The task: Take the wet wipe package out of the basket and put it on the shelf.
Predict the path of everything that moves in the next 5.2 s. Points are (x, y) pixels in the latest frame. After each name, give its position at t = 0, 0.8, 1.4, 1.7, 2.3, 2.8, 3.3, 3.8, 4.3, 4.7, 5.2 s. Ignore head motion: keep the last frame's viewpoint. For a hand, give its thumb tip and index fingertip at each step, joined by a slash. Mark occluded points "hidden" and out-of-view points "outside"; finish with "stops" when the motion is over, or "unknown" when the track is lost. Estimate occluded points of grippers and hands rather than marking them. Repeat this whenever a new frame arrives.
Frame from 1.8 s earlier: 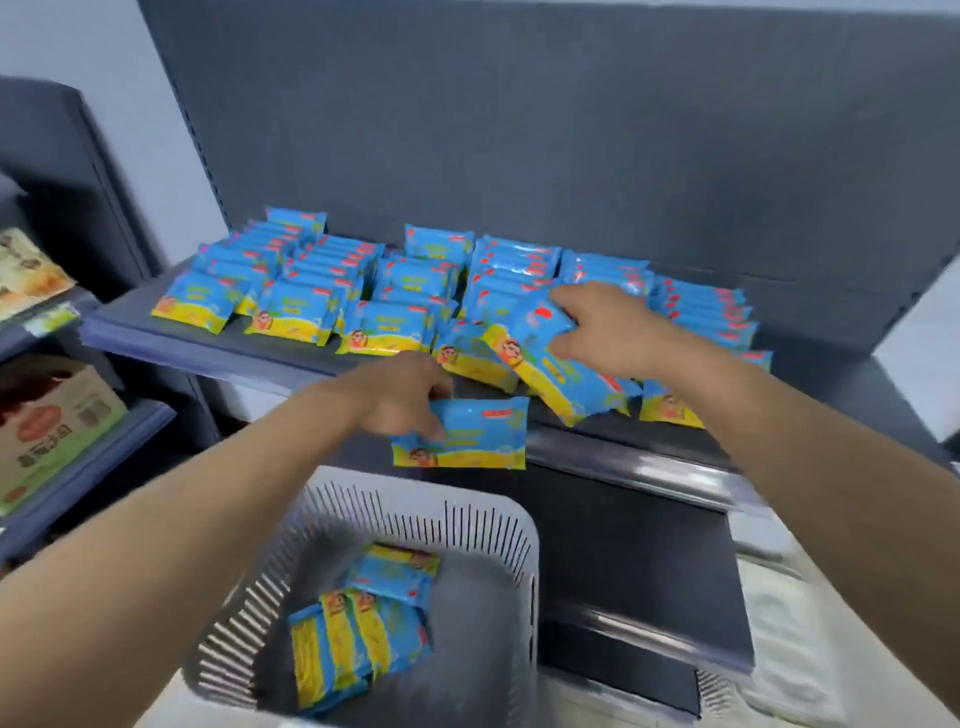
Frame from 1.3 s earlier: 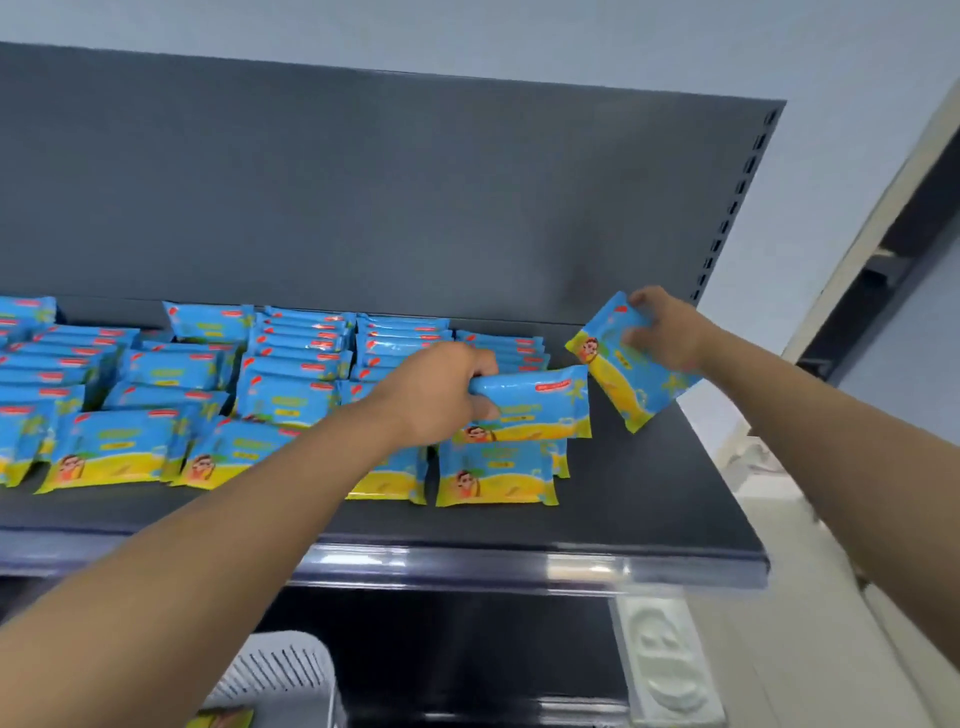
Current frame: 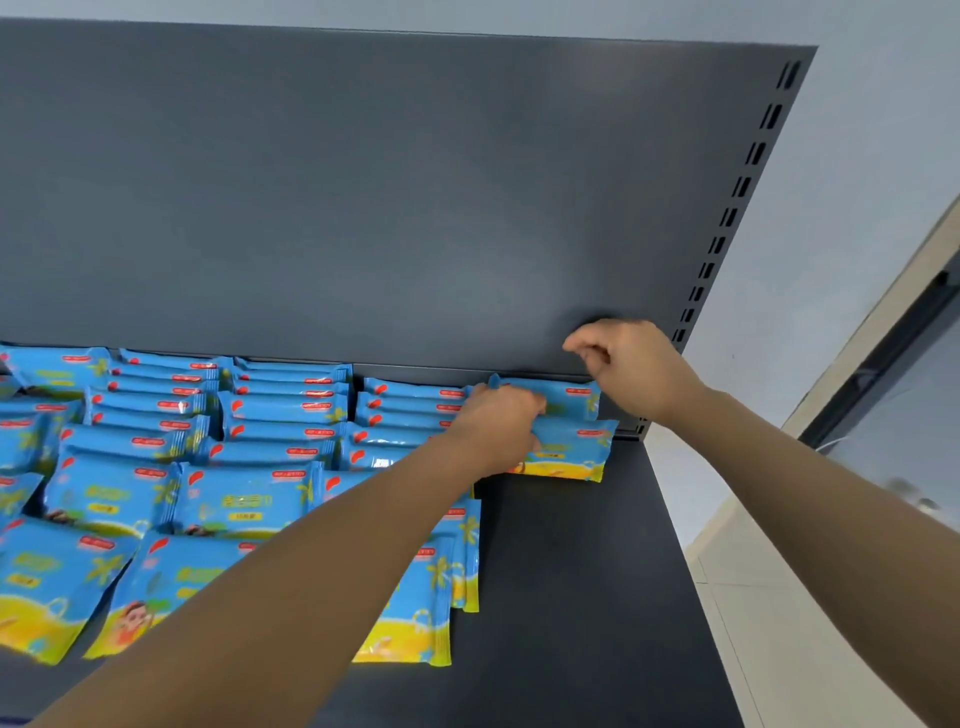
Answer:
blue and yellow wet wipe pack: (561, 449) (511, 511) stops
blue and yellow wet wipe pack: outside outside outside outside outside outside outside outside outside (293, 555) (598, 520)
blue and yellow wet wipe pack: outside outside outside outside outside outside outside outside outside outside (517, 659)
left hand: (538, 429)/(540, 403) (139, 397)/(103, 307) outside outside outside outside outside outside outside outside (471, 650)/(483, 611)
right hand: (589, 344)/(566, 344) (236, 308)/(218, 247) outside outside outside outside outside outside outside (267, 557)/(203, 507) (605, 518)/(584, 490)

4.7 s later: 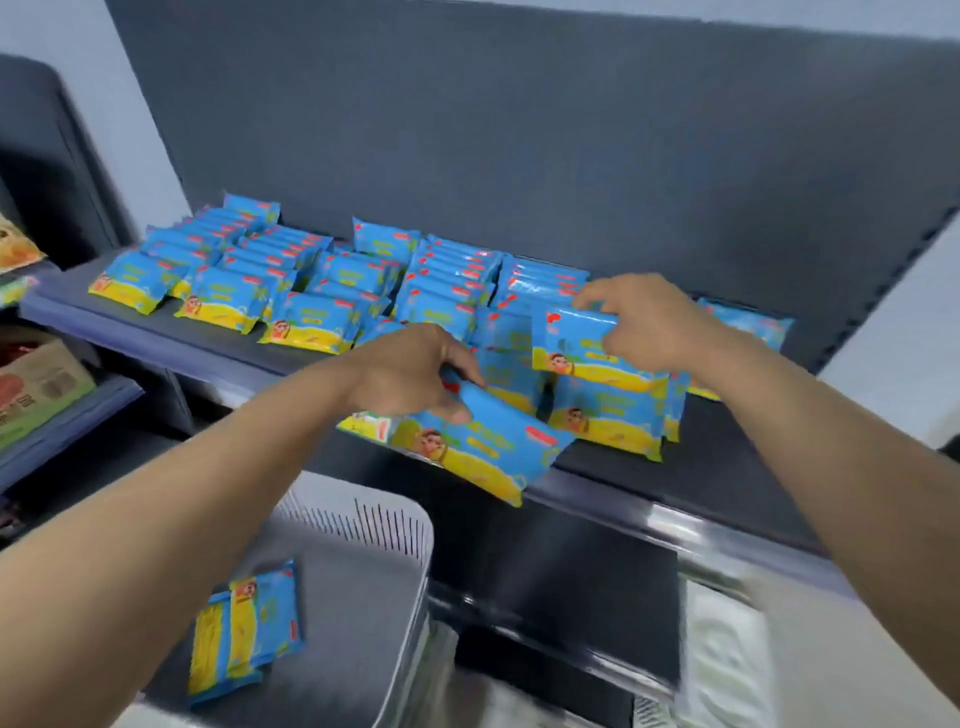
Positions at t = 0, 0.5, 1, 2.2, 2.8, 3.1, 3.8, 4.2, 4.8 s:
blue and yellow wet wipe pack: (597, 353) (782, 409) (735, 385) hidden hidden hidden hidden hidden hidden
blue and yellow wet wipe pack: (483, 441) (750, 437) (755, 430) hidden hidden hidden hidden hidden hidden
blue and yellow wet wipe pack: (266, 618) (266, 618) (266, 618) (266, 618) (266, 618) (266, 618) (266, 615) (289, 529) (305, 532)
blue and yellow wet wipe pack: (211, 647) (211, 647) (211, 647) (211, 647) (211, 647) (211, 647) (211, 647) (222, 647) (244, 640)
left hand: (465, 419)/(483, 392) (720, 419)/(728, 403) (734, 417)/(740, 395) (467, 320)/(464, 274) (129, 415)/(110, 366) (151, 507)/(151, 467) (167, 576)/(185, 551) (221, 600)/(223, 580) (254, 667)/(240, 598)
right hand: (614, 332)/(571, 302) (798, 398)/(780, 379) (761, 367)/(749, 359) (517, 263)/(510, 231) (181, 383)/(191, 352) (221, 519)/(240, 501) (249, 625)/(280, 606) (300, 525)/(300, 509) (307, 524)/(312, 507)

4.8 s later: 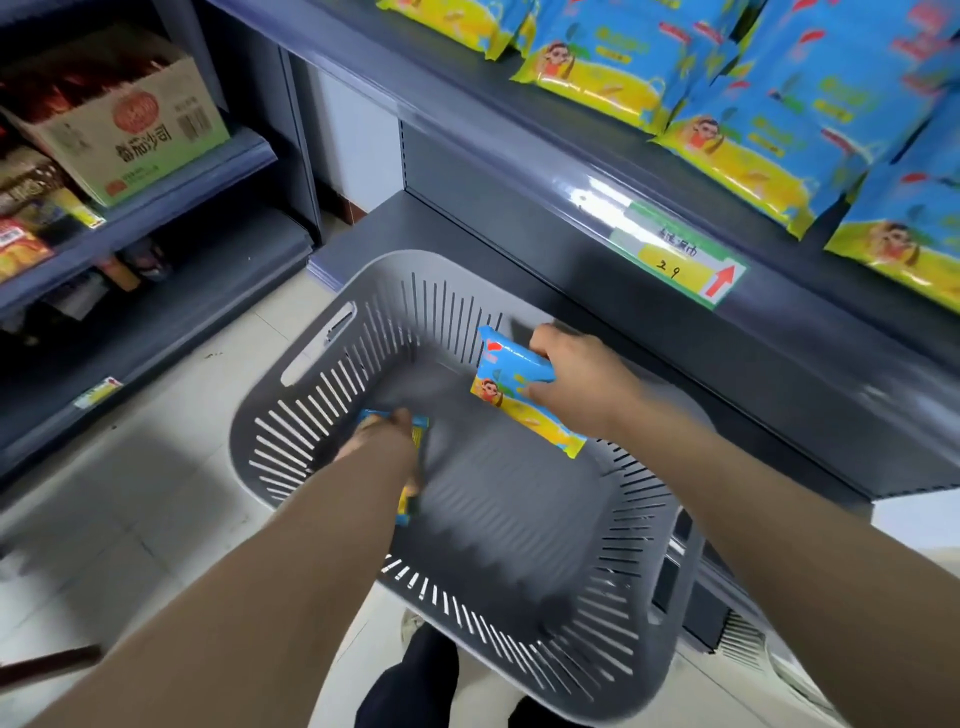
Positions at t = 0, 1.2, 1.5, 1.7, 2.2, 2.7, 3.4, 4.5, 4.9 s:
blue and yellow wet wipe pack: (528, 393) outside outside outside outside outside hidden hidden hidden
blue and yellow wet wipe pack: (393, 465) (891, 170) outside outside outside outside outside outside outside
left hand: (415, 505)/(396, 424) outside outside unknown
right hand: (528, 383)/(541, 363) outside outside outside outside outside outside outside outside

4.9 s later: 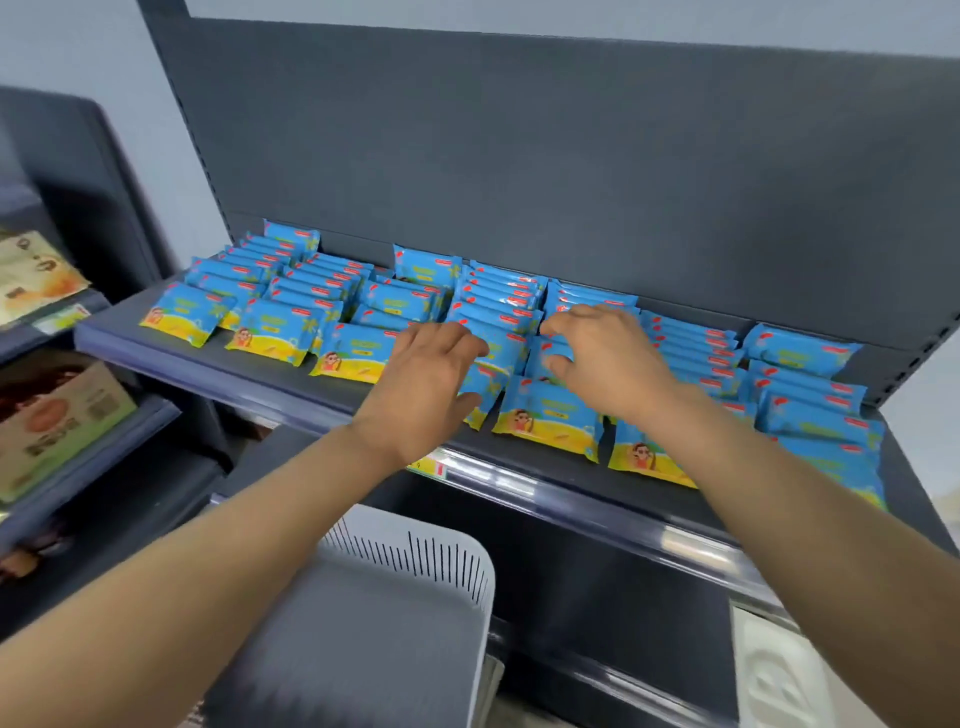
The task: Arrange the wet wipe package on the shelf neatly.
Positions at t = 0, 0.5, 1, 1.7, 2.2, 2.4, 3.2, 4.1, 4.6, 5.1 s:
row of blue and yellow wet wipe packs: (233, 281) (233, 281) (233, 281) (233, 281) (236, 287) (240, 286) (260, 268) (250, 252) stops
left hand: (475, 397)/(479, 350) (289, 398)/(284, 348) outside (62, 289)/(72, 249) (178, 320)/(199, 248) (186, 317)/(211, 246) (202, 284)/(209, 247) (217, 270)/(220, 219) (215, 266)/(220, 205) (224, 274)/(229, 213)
right hand: (548, 350)/(542, 323) (384, 344)/(379, 316) (131, 297)/(140, 270) (162, 258)/(180, 235) (238, 303)/(257, 270) (243, 306)/(267, 287) (277, 239)/(310, 217) (256, 220)/(282, 239) (261, 220)/(295, 236) (262, 208)/(271, 226)

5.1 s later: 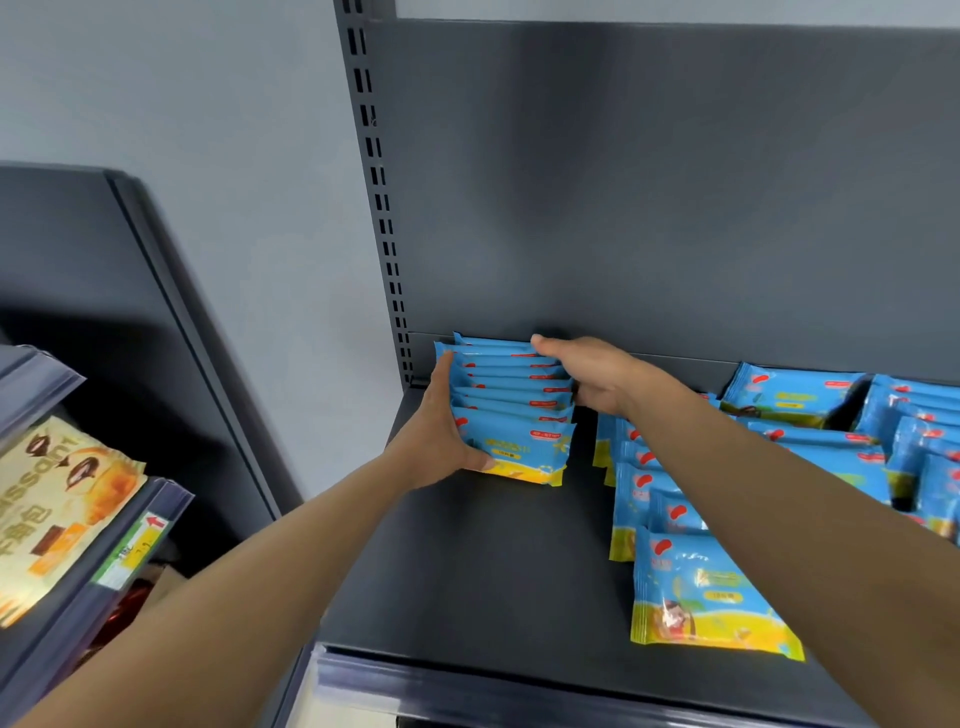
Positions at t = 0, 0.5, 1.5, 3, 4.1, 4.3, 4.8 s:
row of blue and yellow wet wipe packs: (682, 522) (682, 522) (682, 522) (689, 510) (648, 427) (640, 429) (648, 424)
left hand: (494, 466)/(456, 352) (485, 450)/(439, 345) (498, 459)/(505, 364) (682, 569)/(666, 463) (642, 466)/(624, 395) (633, 487)/(627, 389) (610, 468)/(612, 353)
right hand: (529, 341)/(526, 361) (540, 334)/(530, 362) (570, 330)/(577, 338) (656, 437)/(680, 407) (686, 354)/(706, 356) (661, 367)/(661, 383) (672, 349)/(665, 371)

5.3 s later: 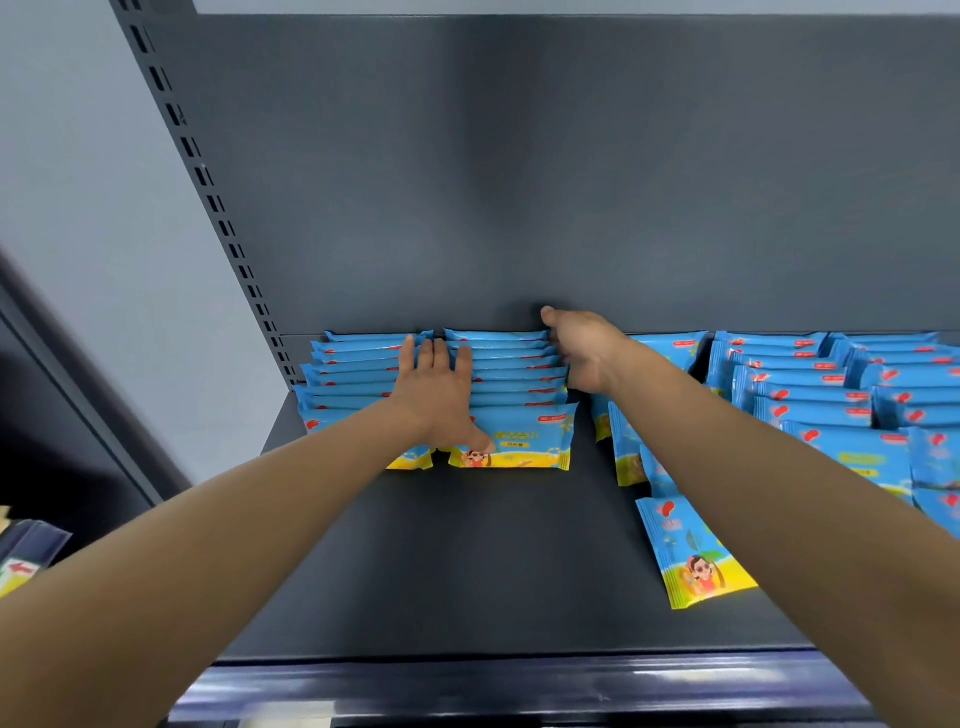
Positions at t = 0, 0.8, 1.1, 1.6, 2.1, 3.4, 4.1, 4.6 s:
row of blue and yellow wet wipe packs: (669, 468) (669, 468) (669, 468) (669, 468) (694, 465) (678, 398) (654, 398) (641, 393)
left hand: (496, 445)/(466, 336) (481, 445)/(474, 339) (479, 435)/(461, 347) (572, 405)/(565, 342) (704, 553)/(673, 451) (632, 422)/(624, 336) (621, 422)/(591, 354) (629, 422)/(585, 334)
right hand: (536, 308)/(534, 331) (545, 322)/(547, 338) (534, 331)/(525, 350) (607, 332)/(609, 307) (664, 424)/(662, 374) (657, 362)/(644, 342) (654, 347)/(630, 336) (643, 341)/(638, 357)

